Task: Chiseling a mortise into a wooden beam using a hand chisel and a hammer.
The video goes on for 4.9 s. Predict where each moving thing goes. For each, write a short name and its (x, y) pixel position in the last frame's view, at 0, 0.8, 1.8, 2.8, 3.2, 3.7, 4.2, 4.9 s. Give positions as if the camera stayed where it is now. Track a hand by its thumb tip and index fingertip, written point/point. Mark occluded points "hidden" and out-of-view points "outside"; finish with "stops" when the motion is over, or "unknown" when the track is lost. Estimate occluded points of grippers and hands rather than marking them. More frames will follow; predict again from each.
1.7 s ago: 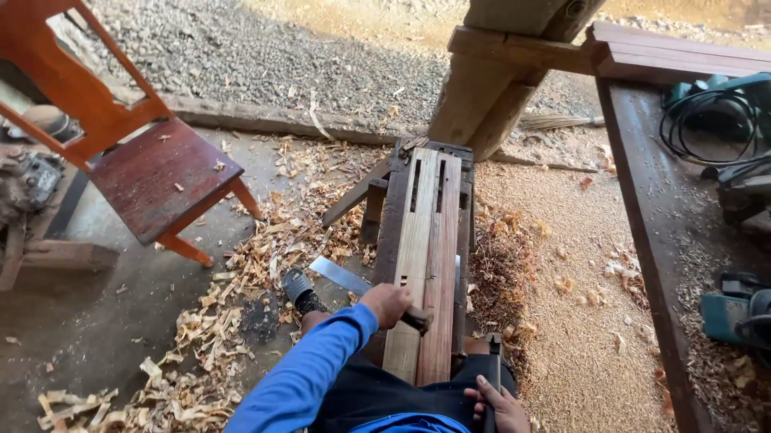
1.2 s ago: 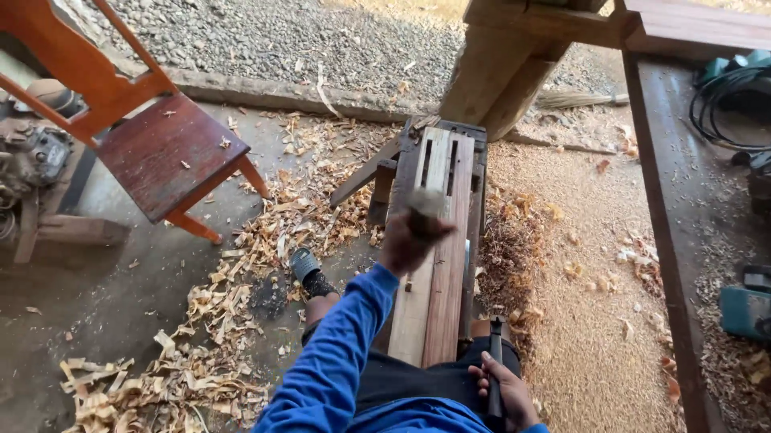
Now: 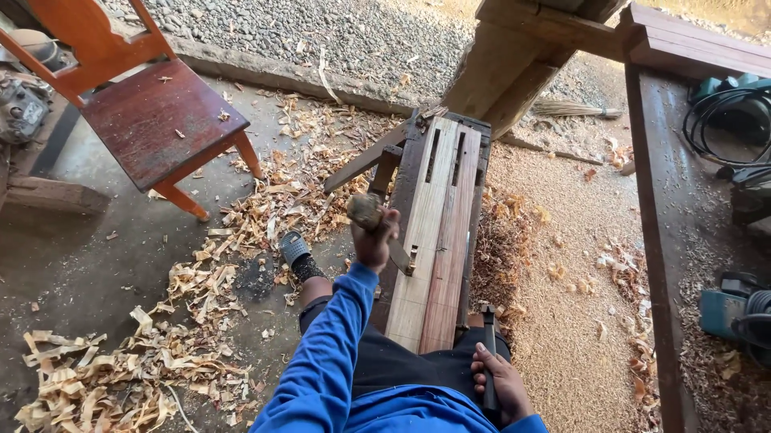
wide chisel with wooden handle: (385, 238) (354, 243) (408, 224) (403, 254) (419, 174) (444, 216) (456, 225) (454, 227)
claw hammer: (489, 355) (302, 219) (537, 305) (520, 369) (519, 366) (516, 362) (515, 359) (514, 356)
left hand: (396, 214)/(388, 219) (320, 223)/(327, 218) (430, 222)/(423, 216) (418, 258)/(423, 248) (458, 171)/(445, 170) (476, 220)/(463, 210) (485, 229)/(481, 207) (485, 233)/(480, 214)
right hand: (481, 345)/(477, 357) (306, 223)/(312, 207) (516, 319)/(523, 320) (509, 370)/(504, 369) (510, 365)/(503, 366) (508, 363)/(502, 365) stops

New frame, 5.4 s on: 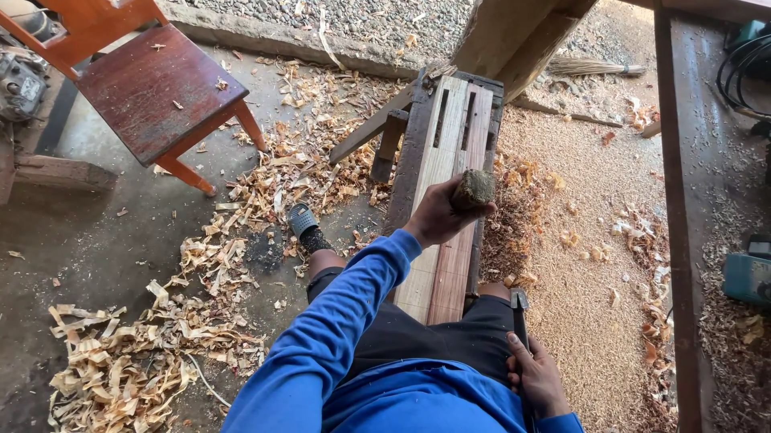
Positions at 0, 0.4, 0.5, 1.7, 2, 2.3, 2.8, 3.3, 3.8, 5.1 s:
wide chisel with wooden handle: (459, 203) (458, 202) (455, 199) (446, 191) (446, 195) (438, 202) (459, 187) (462, 192) (463, 195) (455, 187)
claw hammer: (520, 334) (519, 329) (522, 309) (568, 203) (603, 144) (491, 199) (528, 322) (520, 333) (518, 331) (729, 193)
left hand: (491, 212)/(488, 190) (486, 210)/(483, 184) (482, 208)/(478, 182) (476, 189)/(468, 178) (477, 192)/(469, 183) (469, 222)/(460, 217) (495, 185)/(485, 180) (495, 191)/(486, 182) (496, 194)/(487, 186) (485, 186)/(482, 176)
right hand: (512, 337)/(508, 341) (513, 329)/(508, 333) (519, 317)/(513, 317) (520, 208)/(517, 206) (568, 196)/(560, 200) (488, 228)/(500, 237) (521, 325)/(514, 344) (516, 336)/(509, 354) (515, 333)/(507, 352) (630, 203)/(614, 192)

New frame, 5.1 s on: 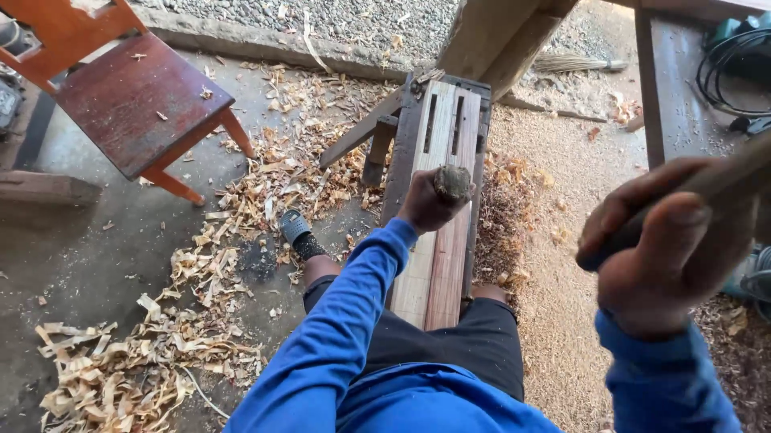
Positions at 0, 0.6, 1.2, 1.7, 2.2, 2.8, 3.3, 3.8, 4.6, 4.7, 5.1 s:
wide chisel with wooden handle: (443, 195) (441, 194) (380, 225) (423, 193) (418, 198) (420, 198) (421, 200) (422, 181) (431, 190) stops
claw hammer: (699, 198) (740, 188) (529, 353) (514, 332) (517, 331) (516, 334) (514, 330) (512, 331) (714, 199) (548, 171) (722, 202)
left hand: (473, 193)/(469, 182) (469, 190)/(465, 183) (396, 220)/(390, 215) (448, 178)/(426, 166) (449, 189)/(437, 186) (450, 188)/(436, 186) (450, 191)/(439, 189) (449, 172)/(440, 166) (458, 184)/(451, 174) stops
right hand: (607, 210)/(593, 198) (610, 183)/(590, 184) (525, 346)/(514, 363) (518, 319)/(506, 337) (520, 317)/(507, 336) (519, 319)/(507, 339) (516, 317)/(505, 338) (513, 317)/(503, 338) (653, 200)/(635, 182) (531, 205)/(520, 201) (524, 207)/(520, 200)

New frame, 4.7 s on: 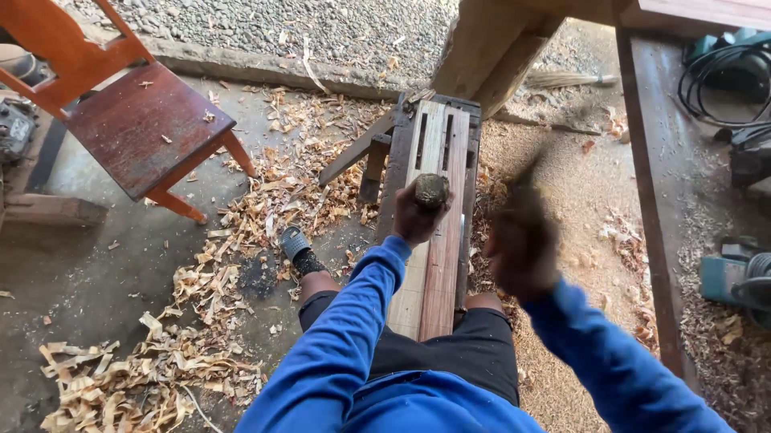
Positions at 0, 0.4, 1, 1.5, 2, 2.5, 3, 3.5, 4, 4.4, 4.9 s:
wide chisel with wooden handle: (426, 203) (431, 208) (411, 219) (402, 230) (397, 230) (412, 222) (432, 224) (435, 217) (383, 291) (370, 204) (446, 171)
claw hammer: (530, 186) (699, 215) (523, 339) (513, 349) (516, 348) (514, 348) (706, 228) (710, 240) (505, 325) (518, 351) (499, 354)
left hand: (449, 199)/(444, 188) (451, 204)/(448, 189) (452, 219)/(446, 214) (433, 223)/(426, 221) (428, 221)/(423, 221) (444, 214)/(436, 208) (460, 221)/(454, 206) (459, 217)/(454, 201) (409, 276)/(402, 270) (404, 189)/(392, 194) (450, 195)/(457, 193)
right hand: (515, 220)/(506, 215) (511, 221)/(508, 214) (510, 349)/(509, 372) (511, 351)/(502, 370) (513, 350)/(505, 370) (511, 347)/(503, 369) (568, 263)/(559, 254) (511, 246)/(520, 247) (489, 341)/(488, 344) (515, 349)/(504, 366) (490, 357)/(483, 376)

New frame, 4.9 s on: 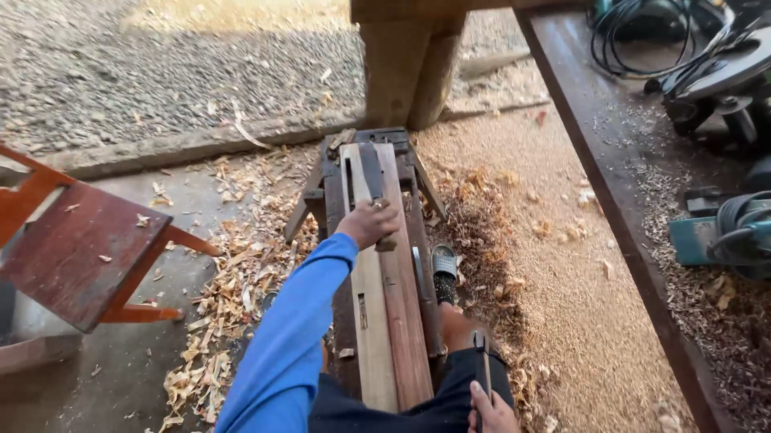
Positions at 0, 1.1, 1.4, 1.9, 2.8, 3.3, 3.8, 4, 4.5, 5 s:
claw hammer: (483, 376) (448, 310) (460, 321) (479, 353) (511, 182) (432, 96) (394, 116) (383, 246) (477, 332) (464, 328)
narrow chisel with wooden handle: (425, 298) (414, 310) (408, 322) (343, 280) (363, 281) (365, 272) (368, 273) (368, 286) (346, 280) (360, 271)
left hand: (384, 231)/(391, 227) (414, 328)/(425, 301) (411, 337)/(404, 305) (363, 260)/(358, 270) (382, 257)/(381, 262) (378, 246)/(377, 250) (380, 241)/(379, 252) (383, 262)/(382, 265) (365, 262)/(358, 273) (381, 247)/(377, 258)
right hand: (474, 383)/(473, 404) (437, 328)/(437, 327) (451, 322)/(444, 334) (462, 360)/(468, 361) (459, 220)/(438, 224) (384, 136)/(397, 135) (376, 145)/(392, 149) (382, 259)/(398, 253) (471, 329)/(461, 330) (455, 329)/(448, 329)

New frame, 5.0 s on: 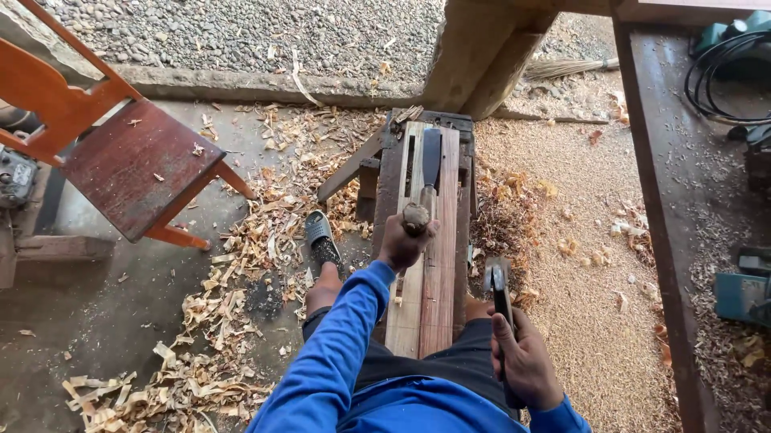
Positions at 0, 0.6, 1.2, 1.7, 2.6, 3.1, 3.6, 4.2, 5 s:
claw hammer: (505, 319) (595, 162) (531, 69) (485, 94) (506, 372) (498, 363) (501, 363) (485, 371) (435, 389)
narrow chisel with wooden handle: (410, 241) (415, 237) (413, 231) (409, 233) (376, 291) (388, 347) (406, 348) (409, 350) (413, 346)
left hand: (439, 221)/(431, 232) (441, 218)/(435, 220) (438, 205)/(436, 208) (432, 206)/(430, 210) (408, 296)/(411, 283) (424, 348)/(408, 334) (417, 366)/(412, 352) (434, 371)/(417, 349) (440, 371)/(429, 356)
right hand: (498, 317)/(487, 317) (567, 204)/(561, 188) (501, 92)/(500, 102) (453, 128)/(459, 132) (501, 365)/(497, 377) (492, 363)/(490, 378) (494, 360)/(490, 375) (477, 384)/(478, 374) (452, 409)/(457, 391)

